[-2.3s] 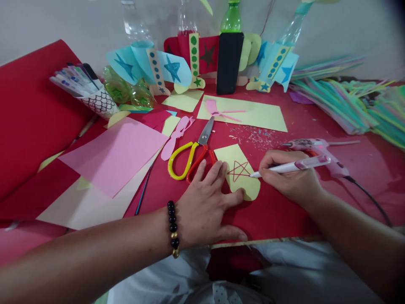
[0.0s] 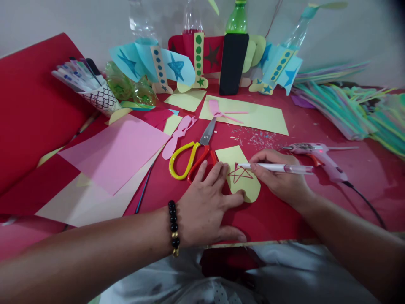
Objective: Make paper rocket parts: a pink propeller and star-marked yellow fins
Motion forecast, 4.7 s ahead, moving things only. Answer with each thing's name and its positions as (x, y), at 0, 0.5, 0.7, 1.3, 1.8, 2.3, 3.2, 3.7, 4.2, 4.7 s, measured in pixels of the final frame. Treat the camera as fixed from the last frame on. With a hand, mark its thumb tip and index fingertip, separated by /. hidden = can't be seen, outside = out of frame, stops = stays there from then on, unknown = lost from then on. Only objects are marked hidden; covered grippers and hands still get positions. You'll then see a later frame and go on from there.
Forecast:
white and pink marker pen: (275, 167) (276, 166) (276, 166) (278, 168) (273, 164) (284, 165) (283, 167) (280, 168) (271, 176) (274, 175)
right hand: (252, 166)/(253, 169) (253, 164)/(254, 167) (252, 163)/(252, 165) (252, 166)/(252, 169) (250, 163)/(251, 164) (258, 162)/(259, 166) (254, 163)/(256, 168) (253, 167)/(253, 170) (246, 176)/(244, 176) (249, 173)/(249, 176)

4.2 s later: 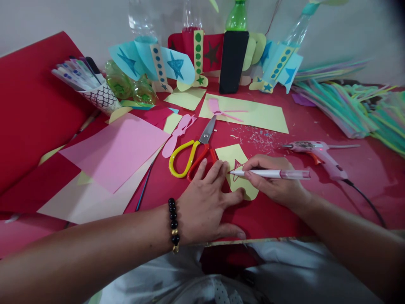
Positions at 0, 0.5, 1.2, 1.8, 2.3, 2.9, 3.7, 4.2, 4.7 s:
right hand: (245, 174)/(244, 174) (249, 171)/(249, 173) (248, 171)/(247, 174) (247, 173)/(246, 174) (246, 172)/(245, 173) (250, 169)/(251, 173) (250, 170)/(252, 174) (250, 176)/(251, 180) (251, 174)/(251, 178)

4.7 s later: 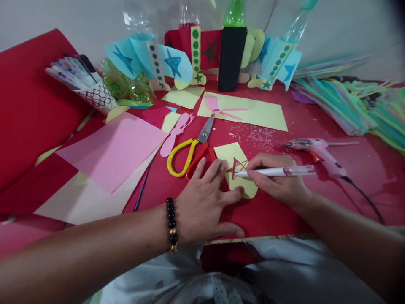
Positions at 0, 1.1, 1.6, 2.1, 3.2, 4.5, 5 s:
white and pink marker pen: (275, 172) (277, 172) (277, 167) (277, 175) (276, 177) (286, 160) (287, 159)
right hand: (250, 173)/(250, 177) (249, 170)/(252, 176) (251, 167)/(253, 171) (250, 174)/(251, 179) (250, 176)/(250, 181) (261, 157)/(262, 163) (260, 157)/(262, 164)

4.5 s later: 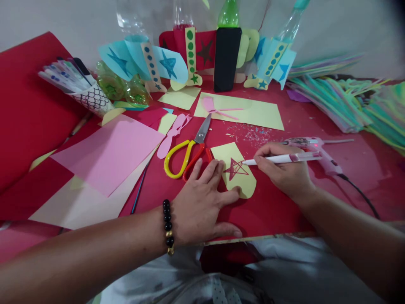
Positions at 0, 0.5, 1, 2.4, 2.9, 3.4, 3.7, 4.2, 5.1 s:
white and pink marker pen: (282, 159) (282, 158) (282, 158) (273, 162) (272, 162) (276, 163) (275, 165) (279, 162) (276, 168)
right hand: (257, 156)/(258, 163) (256, 157)/(258, 163) (256, 157)/(258, 163) (248, 162)/(249, 166) (248, 161)/(249, 166) (249, 164)/(251, 168) (250, 164)/(252, 169) (252, 163)/(253, 169) (249, 167)/(250, 172)

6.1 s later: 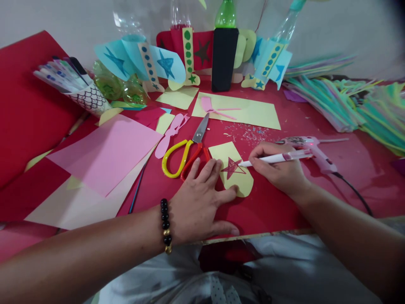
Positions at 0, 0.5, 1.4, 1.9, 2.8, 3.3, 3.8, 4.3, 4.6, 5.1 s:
right hand: (253, 156)/(254, 162) (251, 161)/(253, 166) (254, 163)/(256, 170) (256, 162)/(258, 169) (252, 163)/(254, 169) (251, 163)/(253, 169) (252, 165)/(253, 170) (256, 165)/(259, 171) (256, 165)/(259, 171) (252, 166)/(253, 172)

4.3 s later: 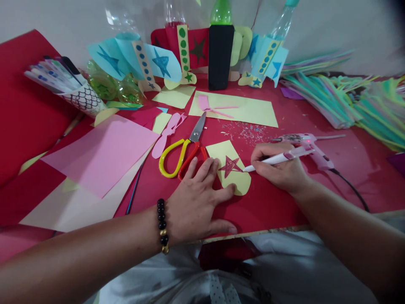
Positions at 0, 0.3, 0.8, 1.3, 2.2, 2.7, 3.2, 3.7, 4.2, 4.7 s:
white and pink marker pen: (278, 159) (278, 159) (274, 162) (272, 162) (275, 161) (281, 151) (287, 140) (290, 222) (269, 224) (282, 221)
yellow paper fin with red star: (229, 166) (229, 166) (229, 166) (229, 166) (229, 166) (229, 166) (229, 166) (229, 166) (229, 166) (249, 168)
left hand: (241, 234)/(237, 187) (240, 235)/(237, 187) (241, 233)/(236, 187) (241, 232)/(236, 187) (240, 233)/(236, 187) (240, 232)/(236, 188) (241, 231)/(244, 188) (212, 149)/(208, 145) (216, 147)/(211, 138) (211, 138)/(212, 132)
right hand: (253, 163)/(256, 169) (253, 163)/(256, 169) (249, 164)/(250, 170) (248, 165)/(247, 170) (250, 163)/(249, 169) (255, 150)/(255, 156) (270, 131)/(260, 133) (267, 221)/(266, 207) (258, 226)/(250, 212) (269, 219)/(265, 202)

